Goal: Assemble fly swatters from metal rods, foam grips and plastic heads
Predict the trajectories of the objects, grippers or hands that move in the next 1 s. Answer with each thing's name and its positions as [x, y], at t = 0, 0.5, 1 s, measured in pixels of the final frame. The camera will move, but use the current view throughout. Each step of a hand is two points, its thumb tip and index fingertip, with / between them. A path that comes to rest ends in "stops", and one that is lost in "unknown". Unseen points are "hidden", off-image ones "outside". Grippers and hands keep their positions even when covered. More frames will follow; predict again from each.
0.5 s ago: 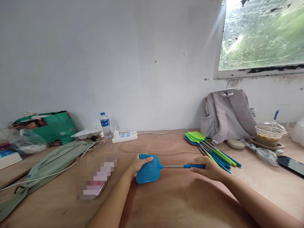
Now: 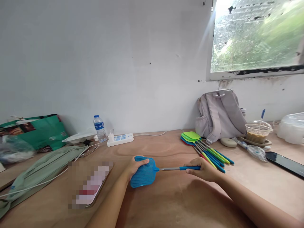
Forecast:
blue fly swatter: [160, 169] [161, 169] [200, 142]
left hand: [150, 160]/[146, 161] [144, 154]/[147, 158] [130, 152]/[134, 152]

